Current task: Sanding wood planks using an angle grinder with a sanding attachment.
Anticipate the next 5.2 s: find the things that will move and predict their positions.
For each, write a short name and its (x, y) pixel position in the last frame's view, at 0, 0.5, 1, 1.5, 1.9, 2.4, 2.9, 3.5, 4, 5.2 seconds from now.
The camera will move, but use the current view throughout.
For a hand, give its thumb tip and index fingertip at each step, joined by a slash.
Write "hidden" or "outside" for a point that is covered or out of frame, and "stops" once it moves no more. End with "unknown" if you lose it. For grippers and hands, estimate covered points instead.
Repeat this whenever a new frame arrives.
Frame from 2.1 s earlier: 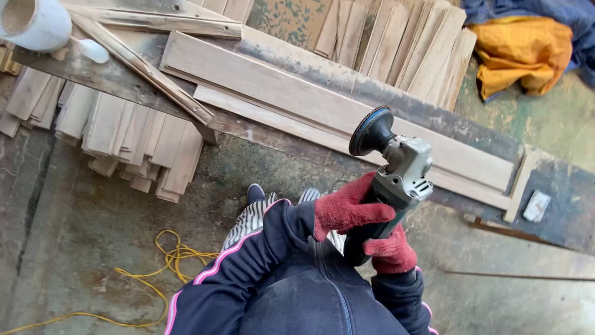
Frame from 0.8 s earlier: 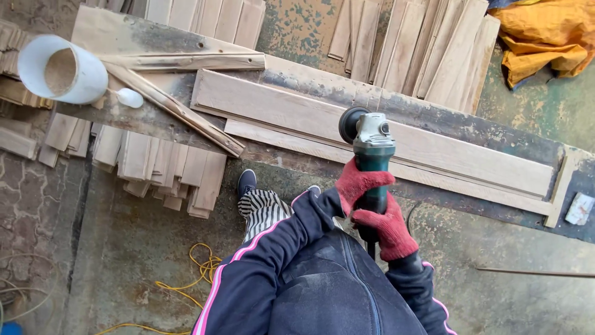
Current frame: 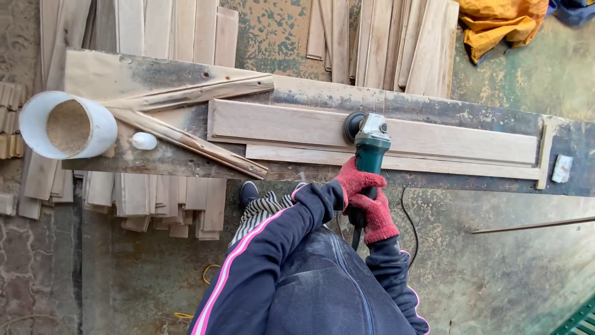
teal angle grinder with sanding disc: (369, 155) (363, 153) (359, 152) (348, 148) (340, 147) (318, 143) (282, 137) (258, 137) (311, 140) (333, 143)
left hand: (384, 182)/(368, 163) (376, 175)/(361, 160) (372, 171)/(358, 158) (364, 168)/(351, 155) (358, 164)/(345, 154) (337, 157)/(326, 149) (302, 150)/(293, 142) (282, 145)/(274, 140) (329, 154)/(320, 147) (351, 157)/(340, 149)
right hand: (347, 200)/(358, 192) (343, 196)/(355, 188) (338, 195)/(351, 187) (328, 195)/(341, 185) (321, 197)/(335, 185) (304, 197)/(317, 184) (275, 190)/(288, 178) (252, 188)/(265, 174) (302, 189)/(314, 177) (322, 191)/(333, 182)

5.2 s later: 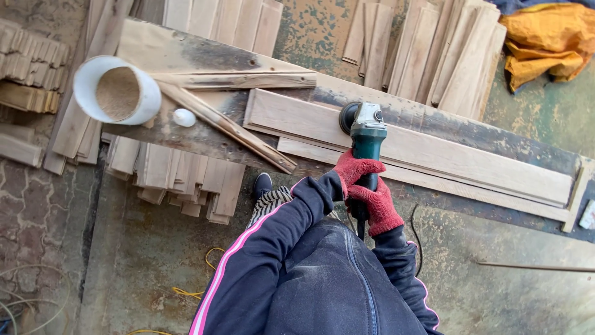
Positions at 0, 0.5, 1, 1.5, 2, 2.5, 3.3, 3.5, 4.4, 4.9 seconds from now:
teal angle grinder with sanding disc: (366, 145) (303, 128) (305, 131) (389, 148) (357, 134) (288, 126) (424, 178) (414, 174) (300, 138) (318, 140)
left hand: (381, 164)/(369, 153) (322, 142)/(314, 135) (327, 139)/(318, 135) (403, 161)/(393, 153) (372, 143)/(363, 139) (307, 131)/(300, 131) (435, 196)/(423, 186) (429, 190)/(417, 180) (320, 146)/(314, 143) (337, 149)/(329, 144)
right hand: (348, 190)/(360, 184) (292, 176)/(305, 166) (297, 181)/(310, 170) (367, 191)/(378, 186) (342, 183)/(355, 176) (280, 176)/(296, 163) (394, 213)/(404, 213) (386, 212)/(397, 209) (292, 187)/(307, 178) (308, 188)/(321, 181)

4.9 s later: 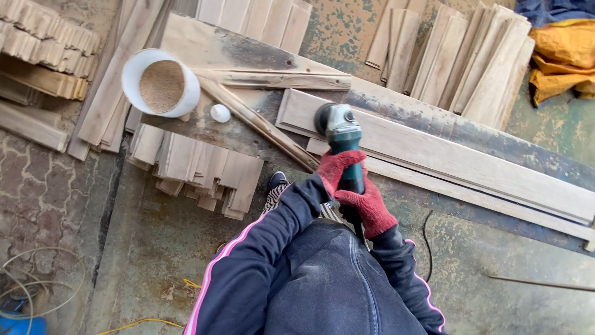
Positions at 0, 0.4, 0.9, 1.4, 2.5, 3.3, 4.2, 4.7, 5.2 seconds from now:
teal angle grinder with sanding disc: (345, 145) (381, 157) (377, 160) (348, 153) (408, 169) (377, 168) (331, 148) (389, 160) (340, 144)
left hand: (364, 156)/(354, 150) (396, 171)/(387, 164) (394, 171)/(384, 164) (363, 161)/(356, 158) (422, 183)/(413, 177) (393, 183)/(388, 177) (349, 152)/(338, 153) (403, 173)/(390, 169) (356, 151)/(344, 150)
right hand: (333, 194)/(346, 187) (362, 203)/(374, 199) (361, 207)/(372, 201) (337, 197)/(351, 189) (387, 209)/(395, 208) (362, 211)/(372, 207) (327, 198)/(341, 192) (365, 201)/(375, 202) (334, 192)/(345, 186)

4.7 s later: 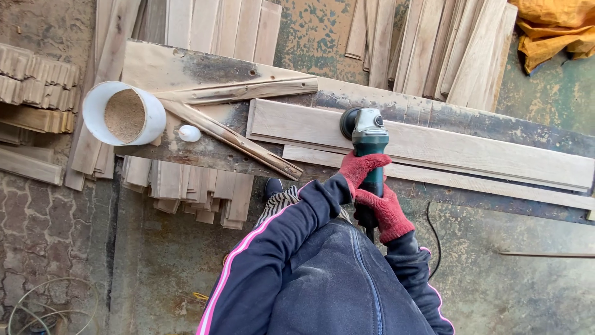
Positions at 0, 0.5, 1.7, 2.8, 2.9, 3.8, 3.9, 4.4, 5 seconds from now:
teal angle grinder with sanding disc: (370, 149) (317, 141) (406, 145) (414, 162) (413, 165) (428, 170) (423, 169) (389, 171) (396, 164)
left hand: (386, 160)/(375, 157) (336, 144)/(326, 145) (421, 153)/(407, 148) (434, 173)/(418, 168) (434, 176)/(417, 171) (448, 183)/(431, 177) (440, 181)/(425, 175) (409, 178)/(397, 174) (413, 173)/(397, 167)
right hand: (350, 194)/(363, 193) (314, 190)/(327, 182) (399, 190)/(407, 189) (411, 211)/(417, 203) (412, 214)/(418, 205) (415, 218)/(420, 213) (409, 218)/(415, 211) (387, 221)/(395, 212) (382, 210)/(390, 208)

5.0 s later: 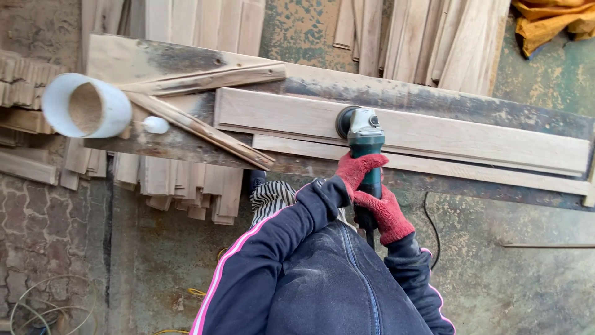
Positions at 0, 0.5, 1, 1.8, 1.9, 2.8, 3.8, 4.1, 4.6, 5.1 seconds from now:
teal angle grinder with sanding disc: (365, 150) (265, 121) (313, 132) (269, 131) (267, 131) (298, 135) (359, 139) (305, 132) (267, 132) (352, 138)
left hand: (383, 159)/(369, 154) (289, 123)/(283, 124) (333, 141)/(328, 137) (277, 125)/(287, 136) (287, 134)/(284, 135) (317, 140)/(312, 141) (378, 152)/(369, 144) (326, 141)/(321, 137) (289, 136)/(285, 134) (374, 150)/(365, 144)
right hand: (348, 196)/(359, 194) (252, 167)/(269, 162) (288, 171)/(300, 171) (262, 177)/(279, 172) (260, 178)/(277, 171) (282, 182)/(298, 176) (326, 181)/(337, 180) (280, 181)/(293, 173) (258, 178)/(274, 174) (321, 178)/(332, 178)

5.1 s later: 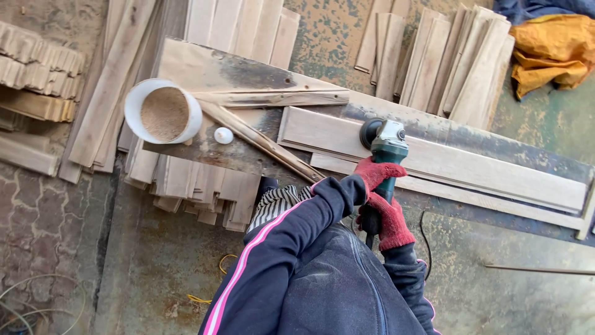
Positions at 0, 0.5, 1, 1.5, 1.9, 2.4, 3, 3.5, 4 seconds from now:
teal angle grinder with sanding disc: (386, 158) (330, 153) (332, 153) (333, 158) (310, 153) (380, 168) (313, 148) (371, 155) (377, 159)
left hand: (404, 171)/(389, 163) (348, 157)/(343, 160) (352, 159)/(343, 157) (333, 158)/(324, 156) (332, 157)/(323, 156) (398, 183)/(383, 174) (331, 154)/(323, 151) (386, 165)/(373, 158) (395, 172)/(380, 163)
right hand: (361, 195)/(366, 195) (321, 198)/(331, 191) (323, 199)/(334, 193) (310, 197)/(321, 189) (305, 199)/(317, 190) (357, 207)/(362, 207) (308, 192)/(319, 187) (349, 194)/(356, 193) (353, 197)/(360, 196)

